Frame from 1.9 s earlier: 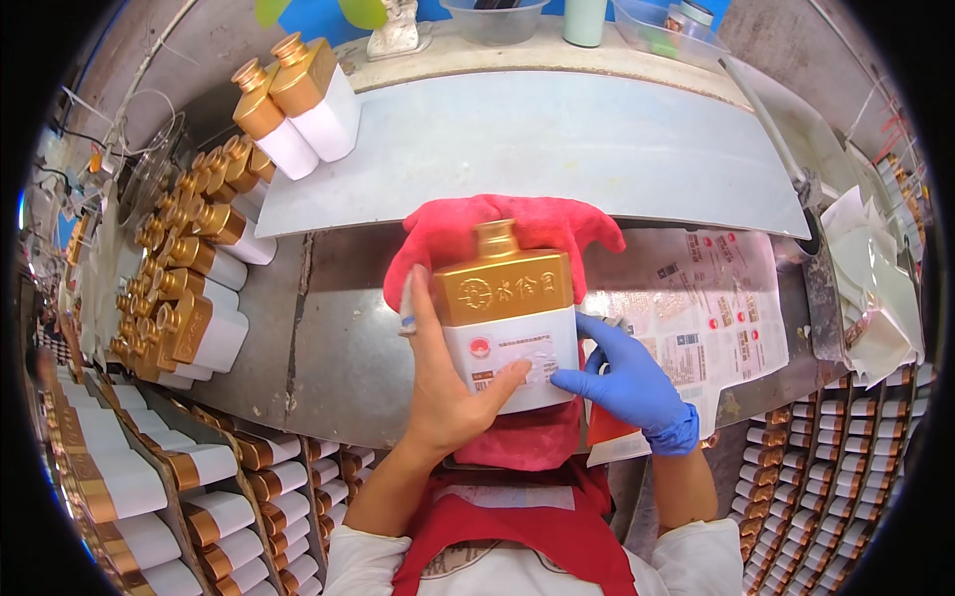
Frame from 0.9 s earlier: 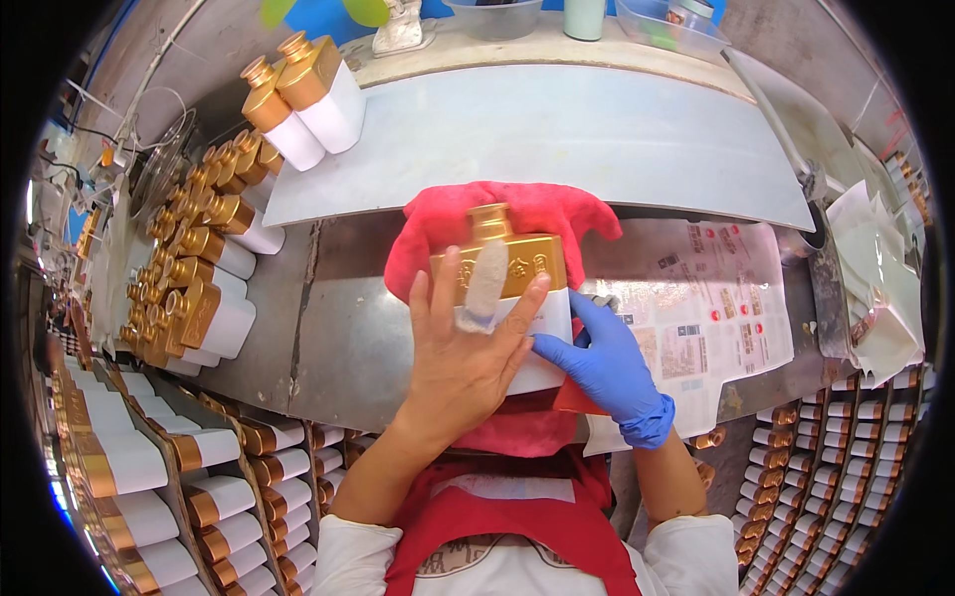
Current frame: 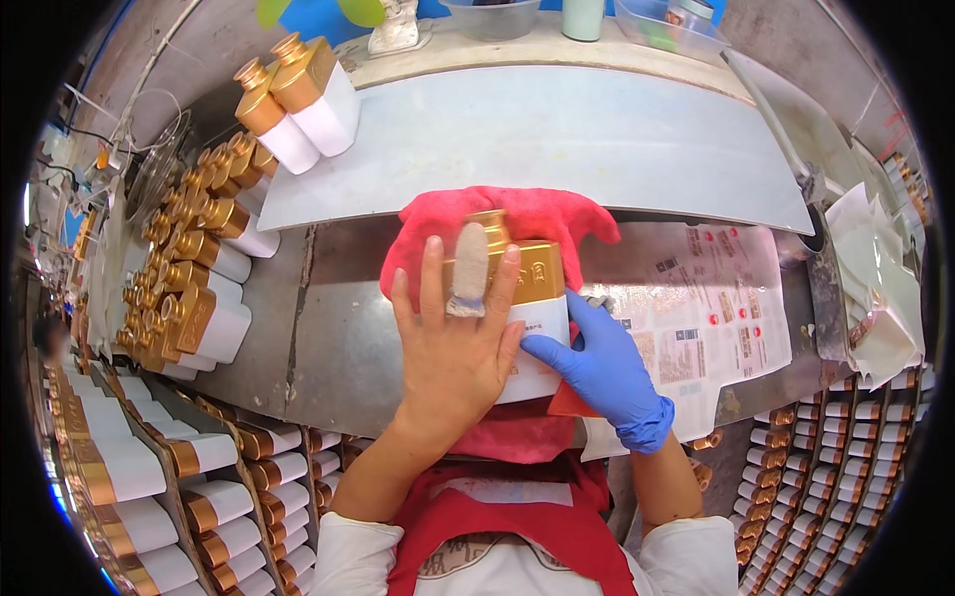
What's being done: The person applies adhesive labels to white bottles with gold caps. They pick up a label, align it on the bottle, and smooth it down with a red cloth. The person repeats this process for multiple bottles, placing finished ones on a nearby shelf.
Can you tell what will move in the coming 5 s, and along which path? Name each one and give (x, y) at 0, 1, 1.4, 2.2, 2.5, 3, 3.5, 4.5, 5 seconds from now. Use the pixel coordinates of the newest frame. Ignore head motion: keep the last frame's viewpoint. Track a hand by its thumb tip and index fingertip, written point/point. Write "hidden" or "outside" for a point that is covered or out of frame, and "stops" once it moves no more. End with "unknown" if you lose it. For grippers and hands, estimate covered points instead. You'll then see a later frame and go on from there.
red squeegee card: (571, 401) (587, 418) (592, 403) (589, 404) (578, 417) (616, 398) (572, 416) (603, 399) (578, 414)
left hand: (509, 325)/(512, 256) (514, 335)/(509, 264) (429, 318)/(389, 257) (498, 361)/(427, 277) (477, 355)/(430, 277) (458, 360)/(432, 291) (490, 362)/(433, 285) (421, 340)/(418, 278) (490, 360)/(428, 285)
right hand: (526, 341)/(552, 284) (536, 369)/(553, 308) (544, 348)/(558, 300) (535, 365)/(553, 300) (536, 380)/(554, 295) (600, 338)/(576, 325) (529, 363)/(557, 308) (580, 334)/(573, 305) (535, 365)/(560, 304)

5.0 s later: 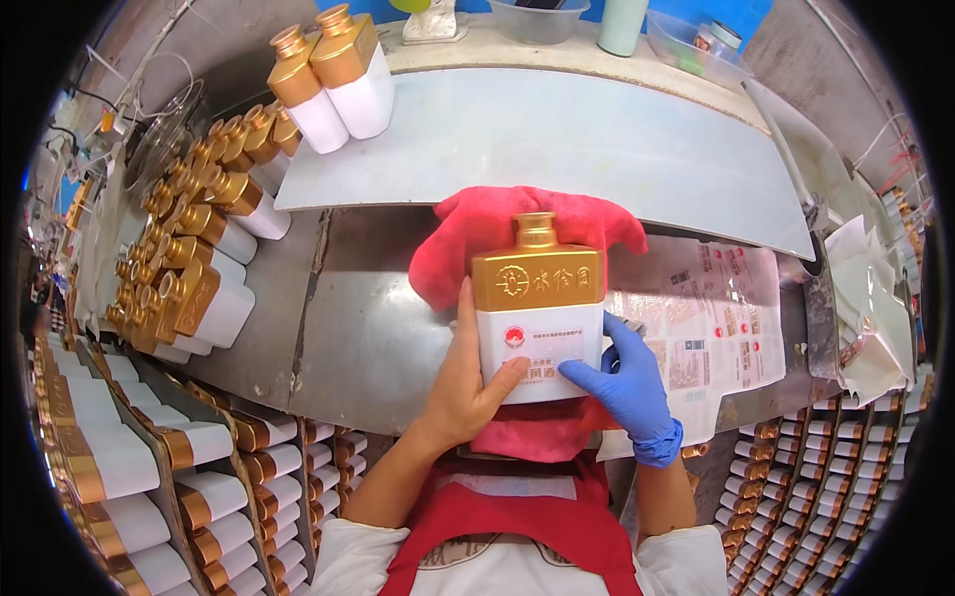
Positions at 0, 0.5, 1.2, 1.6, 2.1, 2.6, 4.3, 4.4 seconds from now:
red squeegee card: (601, 416) (614, 406) (643, 363) (578, 361) (574, 359) (572, 355) (687, 333) (678, 337)
left hand: (524, 360)/(464, 280) (512, 353)/(458, 276) (516, 375)/(470, 282) (532, 409)/(467, 302) (532, 406)/(461, 307) (534, 406)/(463, 308) (507, 392)/(457, 300) (505, 386)/(459, 299)
right hand: (564, 367)/(587, 309) (581, 353)/(589, 308) (646, 381)/(655, 313) (581, 386)/(592, 325) (579, 381)/(585, 324) (577, 379)/(582, 322) (688, 334)/(707, 288) (678, 340)/(701, 294)

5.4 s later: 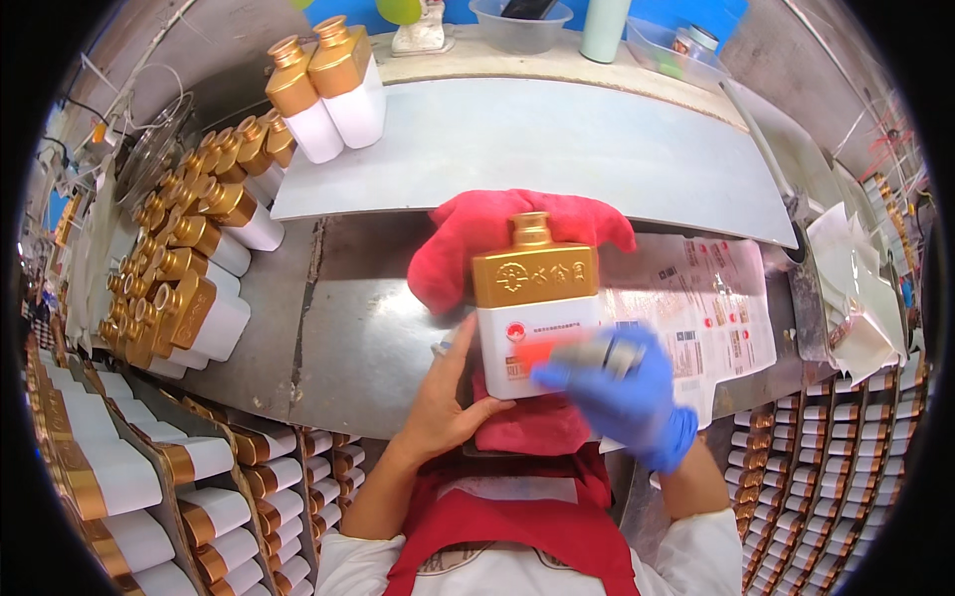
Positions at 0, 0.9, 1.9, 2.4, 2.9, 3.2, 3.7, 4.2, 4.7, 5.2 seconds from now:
white bottle with gold top: (537, 310) (527, 311) (527, 317) (527, 318) (643, 409) (709, 489) (647, 525) (656, 509) (665, 505) hidden
red squeegee card: (546, 352) (631, 360) (589, 225) (577, 254) (700, 486) (709, 555) (637, 540) (646, 526) (646, 521) (733, 485)
left hand: (505, 404)/(473, 317) (494, 402)/(466, 322) (491, 405)/(457, 322) (492, 387)/(445, 311) (502, 376)/(470, 310) (520, 368)/(508, 305) (564, 375)/(580, 316) (565, 385)/(595, 332) (554, 383)/(582, 336) (411, 224)/(386, 170)
right hand: (556, 390)/(538, 376) (641, 386)/(631, 376) (580, 244)/(581, 205) (538, 212)/(531, 210) (681, 451)/(688, 431) (708, 527)/(720, 517) (657, 529)/(654, 533) (666, 516)/(661, 520) (663, 508)/(655, 512) (738, 448)/(725, 465)

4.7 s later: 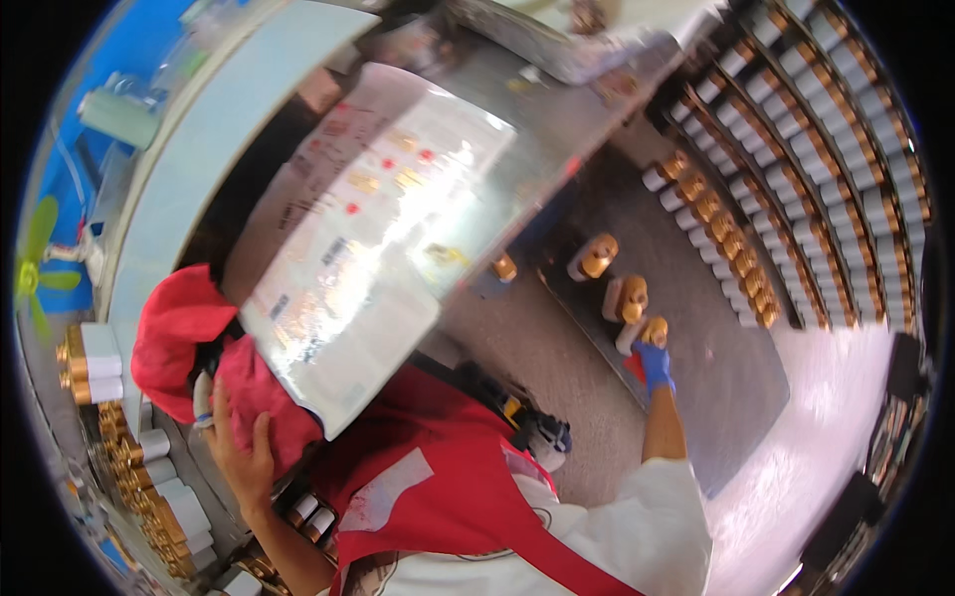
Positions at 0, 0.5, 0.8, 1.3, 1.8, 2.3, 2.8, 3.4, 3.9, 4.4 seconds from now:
white bottle with gold top: (94, 389) (94, 389) (95, 377) (116, 417) (220, 380) (222, 384) (220, 383) (217, 383) (201, 391) (187, 401)
red squeegee card: (636, 365) (587, 342) (447, 384) (417, 414) (421, 399) (466, 421) (453, 400) (485, 387) (458, 413) (306, 492)
clear label with barcode: (345, 268) (345, 268) (345, 268) (345, 268) (345, 268) (345, 268) (370, 305) (428, 315) (400, 333) (250, 476)
left hand: (257, 413)/(220, 377) (139, 399)/(111, 393) (91, 372)/(69, 386) (113, 427)/(107, 433) (189, 405)/(186, 379) (190, 405)/(191, 381) (190, 405)/(192, 380) (186, 404)/(191, 380) (186, 420)/(167, 406) (287, 493)/(281, 467)
right hand: (640, 340)/(639, 348) (546, 290)/(552, 321) (396, 341)/(411, 367) (365, 369)/(369, 379) (375, 351)/(366, 332) (444, 354)/(402, 325) (433, 333)/(386, 309) (465, 327)/(475, 335) (442, 358)/(453, 350) (294, 488)/(285, 465)

